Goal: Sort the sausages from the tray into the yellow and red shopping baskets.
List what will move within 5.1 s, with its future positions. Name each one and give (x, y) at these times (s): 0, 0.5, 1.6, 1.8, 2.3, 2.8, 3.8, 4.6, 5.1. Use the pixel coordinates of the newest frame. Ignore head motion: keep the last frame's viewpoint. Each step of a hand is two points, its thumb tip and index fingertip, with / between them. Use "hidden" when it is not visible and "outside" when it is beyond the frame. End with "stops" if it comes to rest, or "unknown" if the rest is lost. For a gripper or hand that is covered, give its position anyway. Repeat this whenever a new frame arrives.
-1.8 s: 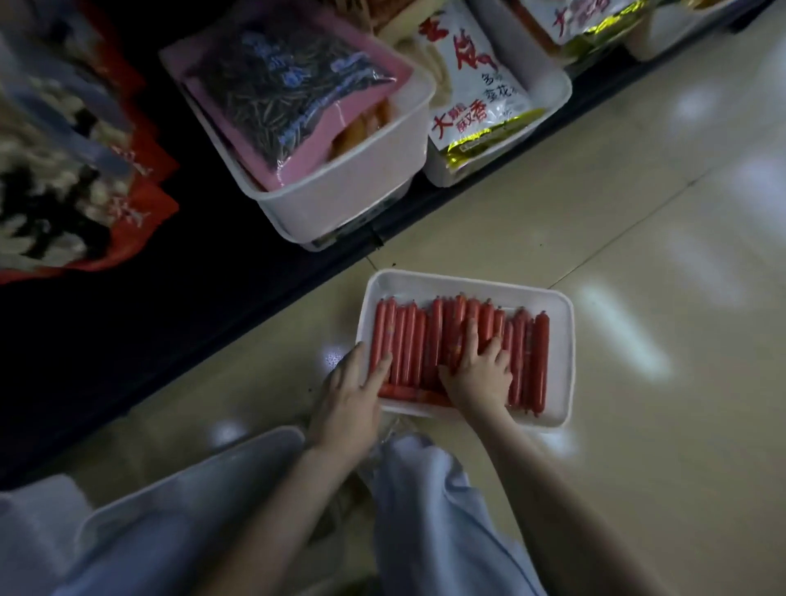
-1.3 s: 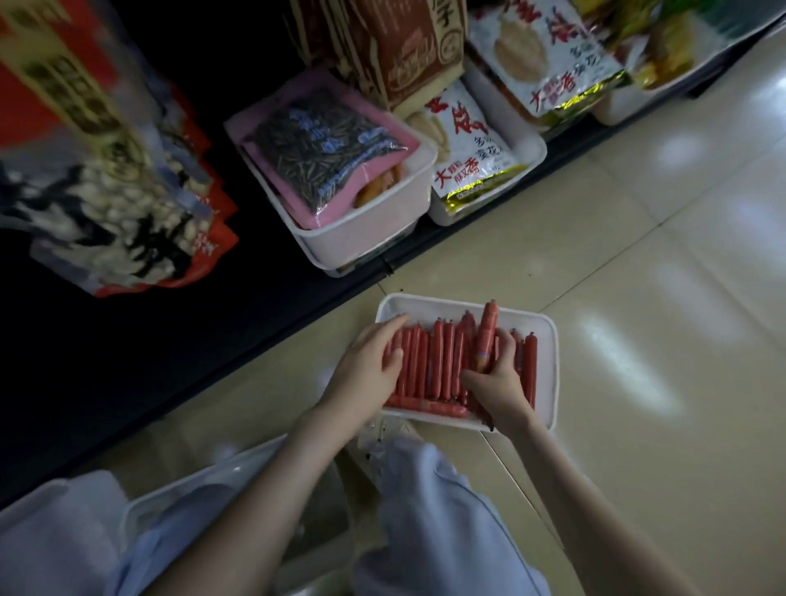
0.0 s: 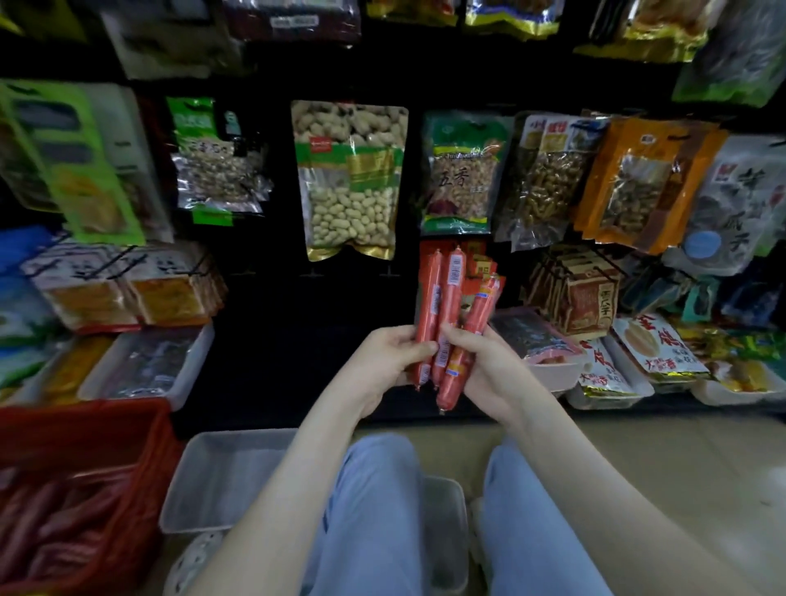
bunch of red sausages: (452, 326) (198, 334) outside outside (40, 530) (57, 529) stops
pair of thick red sausages: hidden hidden hidden hidden hidden hidden hidden (595, 520) (611, 461)
pair of thin red sausages: hidden hidden hidden hidden hidden hidden hidden (608, 526) (624, 472)
left hand: (439, 347)/(449, 336) (228, 344)/(242, 347) outside outside outside outside (493, 361)/(488, 348) (519, 490)/(524, 469) (575, 443)/(577, 441)
right hand: (438, 328)/(428, 315) (209, 321)/(192, 328) outside outside (68, 514)/(66, 506) (90, 548)/(96, 496) (510, 361)/(503, 342) (553, 513)/(598, 531) (597, 464)/(594, 461)

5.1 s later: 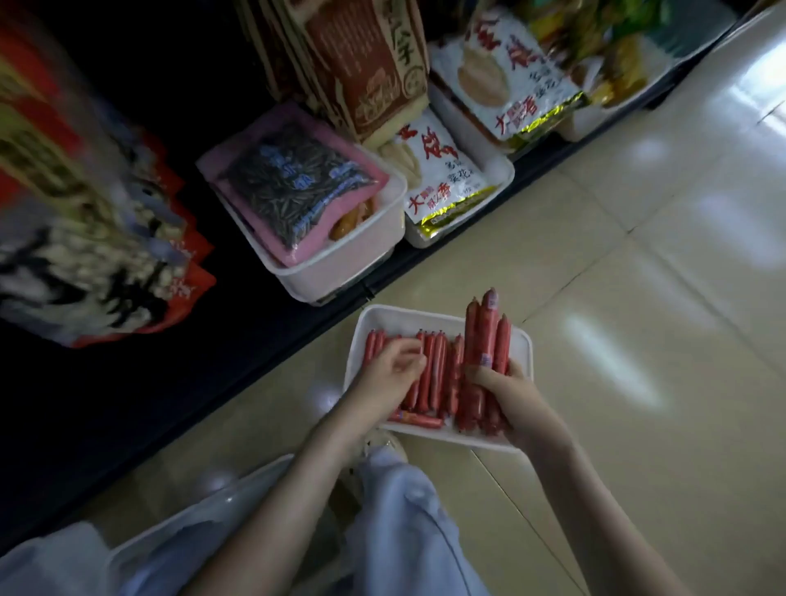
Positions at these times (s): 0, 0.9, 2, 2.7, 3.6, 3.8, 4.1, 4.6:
pair of thick red sausages: (479, 356) hidden hidden hidden outside outside outside hidden
pair of thin red sausages: (499, 366) hidden hidden outside outside outside outside hidden

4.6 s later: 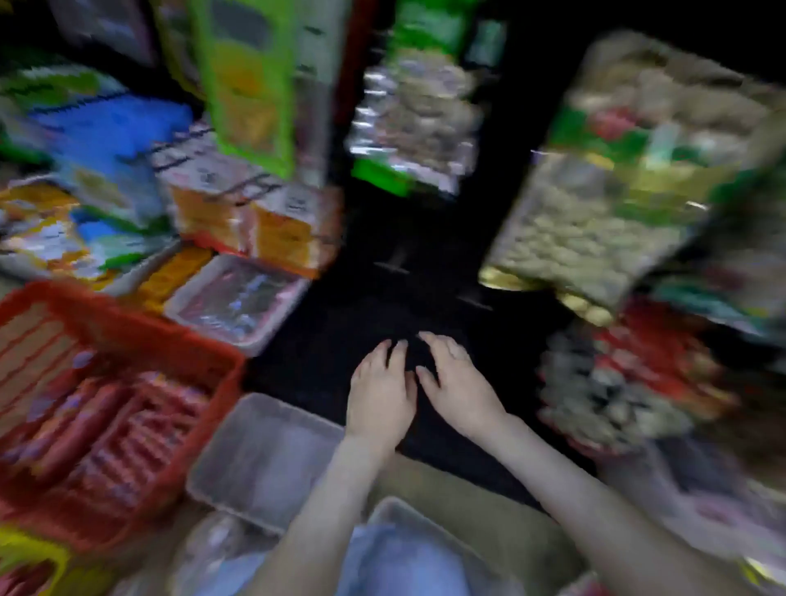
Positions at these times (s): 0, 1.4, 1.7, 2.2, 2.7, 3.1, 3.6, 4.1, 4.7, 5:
bunch of thin red sausages: hidden outside outside outside outside (500, 581) outside outside outside outside
thick red sausage: hidden outside outside outside outside (513, 457) (155, 429) (130, 454) (78, 460) hidden
left hand: (408, 382)/(401, 353) outside outside outside outside/(784, 534) (461, 439)/(459, 407) (46, 493)/(47, 471) outside outside (4, 493)/(3, 466)
right hand: (419, 364)/(421, 327) outside outside outside outside/(753, 534) (460, 468)/(437, 422) (171, 449)/(154, 424) (135, 472)/(150, 427) outside (68, 454)/(69, 421)

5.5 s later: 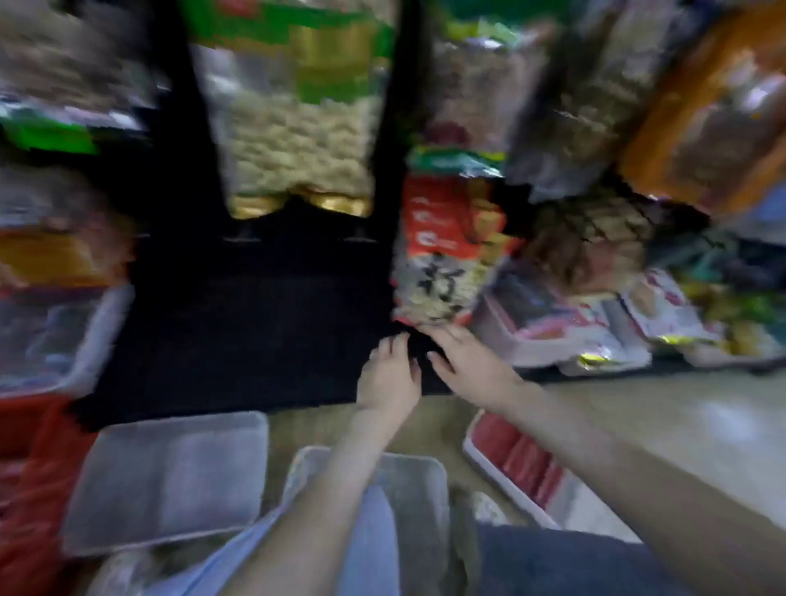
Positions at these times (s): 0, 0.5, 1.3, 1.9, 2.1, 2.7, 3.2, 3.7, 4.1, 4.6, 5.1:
bunch of four red sausages: hidden (561, 472) (591, 455) (704, 402) (680, 408) (348, 394) (230, 502) outside outside outside outside
left hand: (413, 357)/(405, 331) (527, 466)/(531, 446) (594, 452)/(578, 443) (683, 443)/(703, 440) (660, 445)/(670, 430) (355, 431)/(376, 392) (260, 461)/(284, 444) outside outside outside outside
right hand: (430, 350)/(421, 320) (574, 493)/(585, 473) (579, 449)/(576, 442) (687, 408)/(681, 379) (672, 405)/(644, 374) (342, 340)/(318, 308) (193, 437)/(172, 416) outside outside outside outside

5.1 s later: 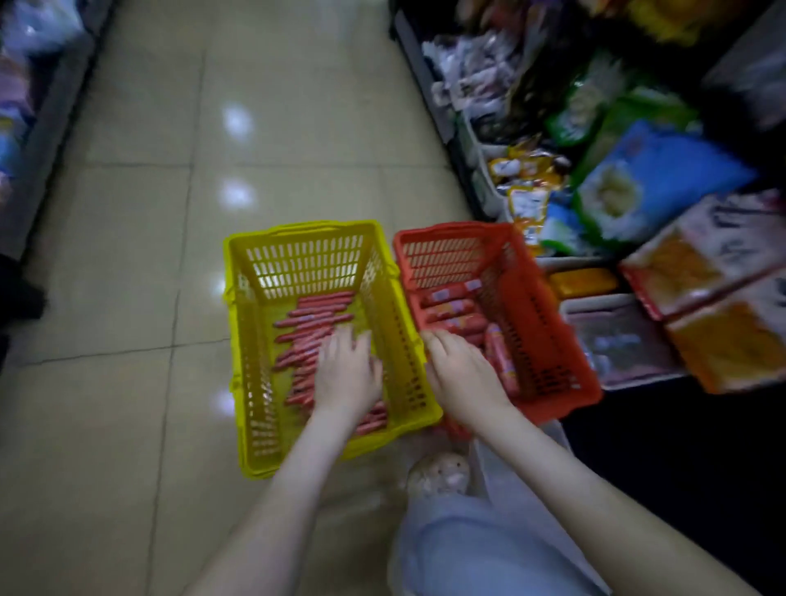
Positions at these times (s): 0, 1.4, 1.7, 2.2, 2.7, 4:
bunch of red sausages: hidden outside outside hidden hidden (423, 324)
single red sausage: hidden outside outside outside hidden (330, 324)
left hand: (376, 366)/(364, 349) outside outside unknown
right hand: (427, 367)/(423, 344) outside outside unknown

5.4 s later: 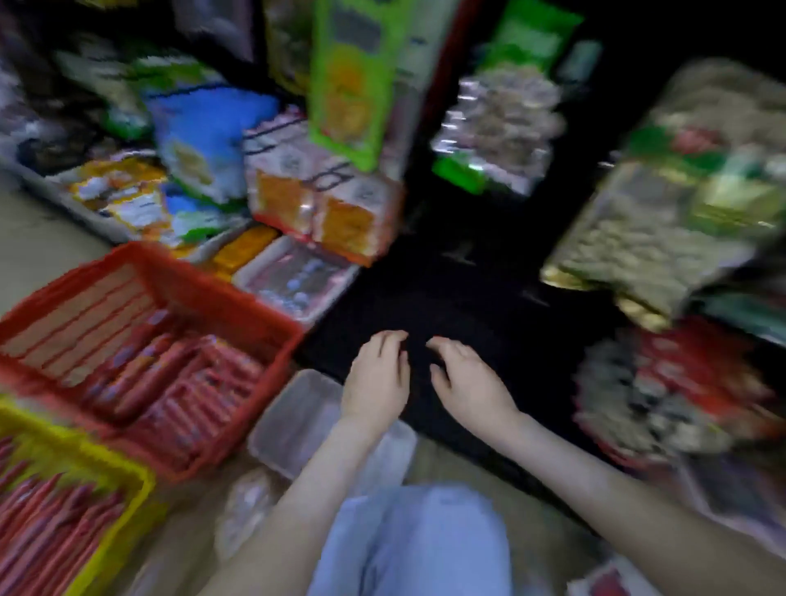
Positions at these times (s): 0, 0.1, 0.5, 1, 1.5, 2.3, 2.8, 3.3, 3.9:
left hand: (401, 352)/(401, 336) (508, 380)/(508, 361) outside/(695, 587) outside outside outside outside outside outside
right hand: (431, 363)/(426, 337) (544, 391)/(538, 366) outside outside outside outside outside outside outside

